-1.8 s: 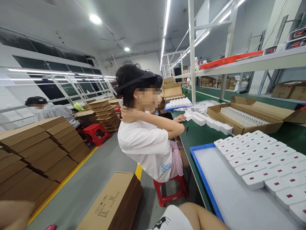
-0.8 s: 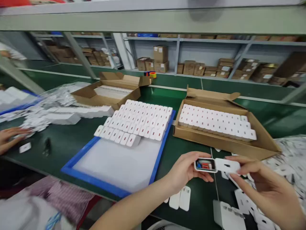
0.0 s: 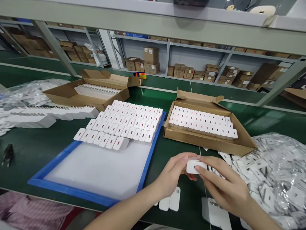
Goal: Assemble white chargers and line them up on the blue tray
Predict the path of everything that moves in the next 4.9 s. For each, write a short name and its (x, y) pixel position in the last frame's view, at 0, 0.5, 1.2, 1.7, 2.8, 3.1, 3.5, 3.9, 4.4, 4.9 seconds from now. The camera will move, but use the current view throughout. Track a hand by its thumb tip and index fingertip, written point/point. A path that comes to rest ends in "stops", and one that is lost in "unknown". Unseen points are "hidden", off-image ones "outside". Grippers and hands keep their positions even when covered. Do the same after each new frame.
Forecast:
white charger body: (195, 166) (194, 163) (193, 160) (175, 125) (171, 126) stops
white charger body: (175, 199) (175, 199) (175, 199) (175, 199) (175, 199) (175, 199) (190, 181) (185, 157) (183, 164) (183, 168)
white slotted cover plate: (197, 167) (195, 166) (194, 163) (174, 126) (171, 127) hidden hidden hidden hidden hidden
white slotted cover plate: hidden hidden hidden hidden hidden (210, 165) (213, 169) (210, 162) (217, 155) (214, 161)
left hand: (190, 154)/(200, 159) (193, 160)/(198, 157) (191, 157)/(193, 148) (183, 151)/(182, 139) (184, 152)/(189, 148) (187, 216)/(188, 184) (193, 188)/(192, 177) (178, 151)/(185, 147) (172, 154)/(187, 155) (173, 158)/(189, 158)
right hand: (209, 175)/(196, 168) (202, 166)/(198, 156) (202, 163)/(201, 158) (175, 122)/(179, 120) (173, 125)/(174, 123) (206, 145)/(204, 142) (214, 174)/(210, 161) (210, 165)/(206, 156) (214, 162)/(213, 151) (218, 173)/(204, 166)

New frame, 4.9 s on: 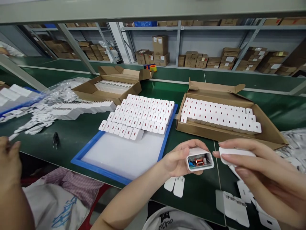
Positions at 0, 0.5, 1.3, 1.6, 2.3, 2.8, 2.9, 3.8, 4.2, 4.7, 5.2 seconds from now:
white charger body: (200, 160) (198, 163) (195, 158) (196, 159) (200, 149) (202, 149) (203, 152) (202, 149) (199, 144) (193, 119) (188, 120)
white slotted cover plate: (236, 155) (210, 165) (217, 151) (215, 153) (227, 141) (219, 150) (212, 153) (203, 153) (200, 147) (192, 120) (188, 121)
left hand: (189, 150)/(204, 151) (190, 151)/(204, 151) (189, 148)/(205, 150) (191, 149)/(206, 152) (204, 146)/(207, 147) (208, 151)/(209, 147) (201, 145)/(210, 147) (200, 148)/(208, 145) (196, 144)/(201, 137) (190, 138)/(191, 131) (191, 140)/(195, 136)
right hand: (239, 169)/(224, 160) (214, 171)/(207, 168) (208, 166)/(200, 157) (210, 166)/(200, 160) (228, 155)/(223, 143) (223, 156)/(217, 145) (217, 159)/(210, 151) (209, 153)/(208, 145) (205, 149)/(204, 140) (193, 115)/(195, 116) (188, 123)/(188, 119)

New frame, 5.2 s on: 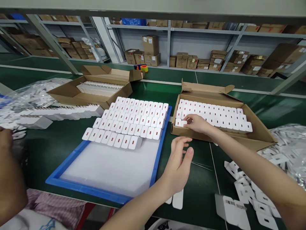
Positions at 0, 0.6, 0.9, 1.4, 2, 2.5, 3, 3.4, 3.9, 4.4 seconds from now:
white charger body: (178, 199) (182, 200) (204, 174) (220, 174) (217, 171) (209, 171) (208, 167) (201, 156) (206, 164) (206, 164)
white slotted cover plate: hidden hidden hidden hidden hidden hidden hidden (252, 163) (238, 159) (206, 166)
left hand: (189, 147)/(193, 141) (182, 217)/(185, 187) (204, 185)/(205, 171) (198, 158)/(208, 153) (206, 167)/(214, 159) (209, 168)/(214, 159) (208, 164)/(214, 161) (198, 147)/(206, 151) (202, 152)/(210, 157) unknown
right hand: (184, 126)/(184, 122) (200, 127)/(199, 126) (222, 143)/(216, 135) (219, 179)/(213, 164) (217, 176)/(212, 172) (212, 177)/(210, 180) (211, 176)/(212, 165) (243, 161)/(243, 161) (238, 164)/(236, 160) (216, 175)/(209, 170)

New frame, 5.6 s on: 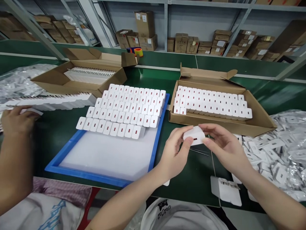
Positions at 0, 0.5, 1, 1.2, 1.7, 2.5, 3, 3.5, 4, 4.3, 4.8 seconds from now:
white charger body: (194, 135) (197, 110) (189, 112) stops
white charger body: (166, 183) (166, 183) (166, 183) (166, 183) (166, 183) (205, 148) (212, 155) (211, 157) (204, 156) (199, 145) (200, 148)
white slotted cover plate: (196, 139) (196, 112) (188, 113) (188, 113) hidden hidden hidden hidden hidden hidden hidden
left hand: (193, 138)/(196, 129) (195, 139)/(186, 123) (193, 139)/(188, 125) (188, 137)/(187, 126) (154, 124)/(157, 121) (206, 151)/(208, 139) (209, 163)/(216, 144) (210, 162)/(218, 146) (211, 158)/(214, 150) (205, 146)/(208, 141) (198, 138)/(209, 141)
right hand: (201, 139)/(200, 128) (198, 111)/(202, 103) (188, 113)/(188, 112) (189, 114)/(189, 109) (178, 182)/(161, 177) (204, 135)/(202, 140) (216, 160)/(215, 155) (215, 163)/(211, 159) (210, 165)/(214, 154) (227, 140)/(226, 134) (228, 140)/(228, 140)

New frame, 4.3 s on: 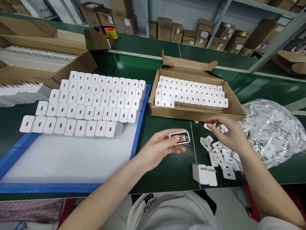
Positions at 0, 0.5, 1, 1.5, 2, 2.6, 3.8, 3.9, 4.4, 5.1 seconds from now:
white charger body: (179, 138) (177, 141) (178, 143) (179, 141) (179, 142) (177, 132) (177, 105) stops
white charger body: (200, 174) (200, 174) (200, 174) (200, 174) (200, 174) (200, 174) (200, 174) (200, 174) (200, 174) (201, 156)
white slotted cover plate: (208, 127) (208, 128) (183, 145) (178, 142) (178, 143) (178, 138) (176, 105) (176, 105) hidden hidden
left hand: (183, 139)/(187, 133) (176, 131)/(188, 133) (176, 132)/(188, 134) (182, 136)/(190, 134) (179, 138)/(190, 134) (179, 136)/(179, 126) (177, 137)/(179, 124) (177, 137)/(179, 125) (178, 138)/(180, 131) (192, 160)/(200, 140)
right hand: (206, 130)/(206, 124) (208, 130)/(208, 130) (193, 151)/(184, 148) (192, 147)/(185, 136) (188, 144)/(185, 136) (187, 137)/(186, 121) (176, 108)/(176, 103) (176, 107)/(176, 102) (212, 192)/(196, 160) (207, 166)/(206, 144)

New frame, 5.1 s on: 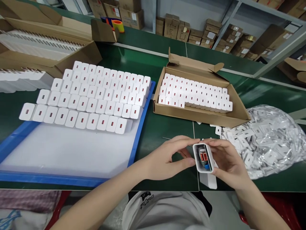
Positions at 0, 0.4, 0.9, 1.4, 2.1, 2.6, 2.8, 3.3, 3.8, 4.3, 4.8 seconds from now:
white charger body: (203, 158) (200, 162) (194, 161) (192, 164) (195, 157) (193, 155) (191, 150) (189, 148) (189, 146) stops
white slotted cover plate: hidden hidden hidden hidden hidden hidden (208, 142) (210, 138) (190, 146) stops
left hand: (196, 162)/(205, 142) (191, 148)/(204, 147) (196, 158)/(207, 147) (197, 165)/(207, 151) (192, 153)/(200, 142) (192, 149)/(200, 144) (189, 140)/(198, 145) (187, 138)/(196, 142) (183, 134)/(196, 141) (188, 142)/(195, 138) (187, 142)/(194, 137)
right hand: (210, 169)/(211, 146) (199, 160)/(194, 150) (195, 160)/(190, 150) (193, 163)/(190, 153) (199, 162)/(194, 158) (196, 162)/(194, 152) (218, 142)/(220, 127) (212, 142)/(210, 137) (200, 154)/(189, 149) (196, 151)/(192, 134) (194, 147)/(189, 135)

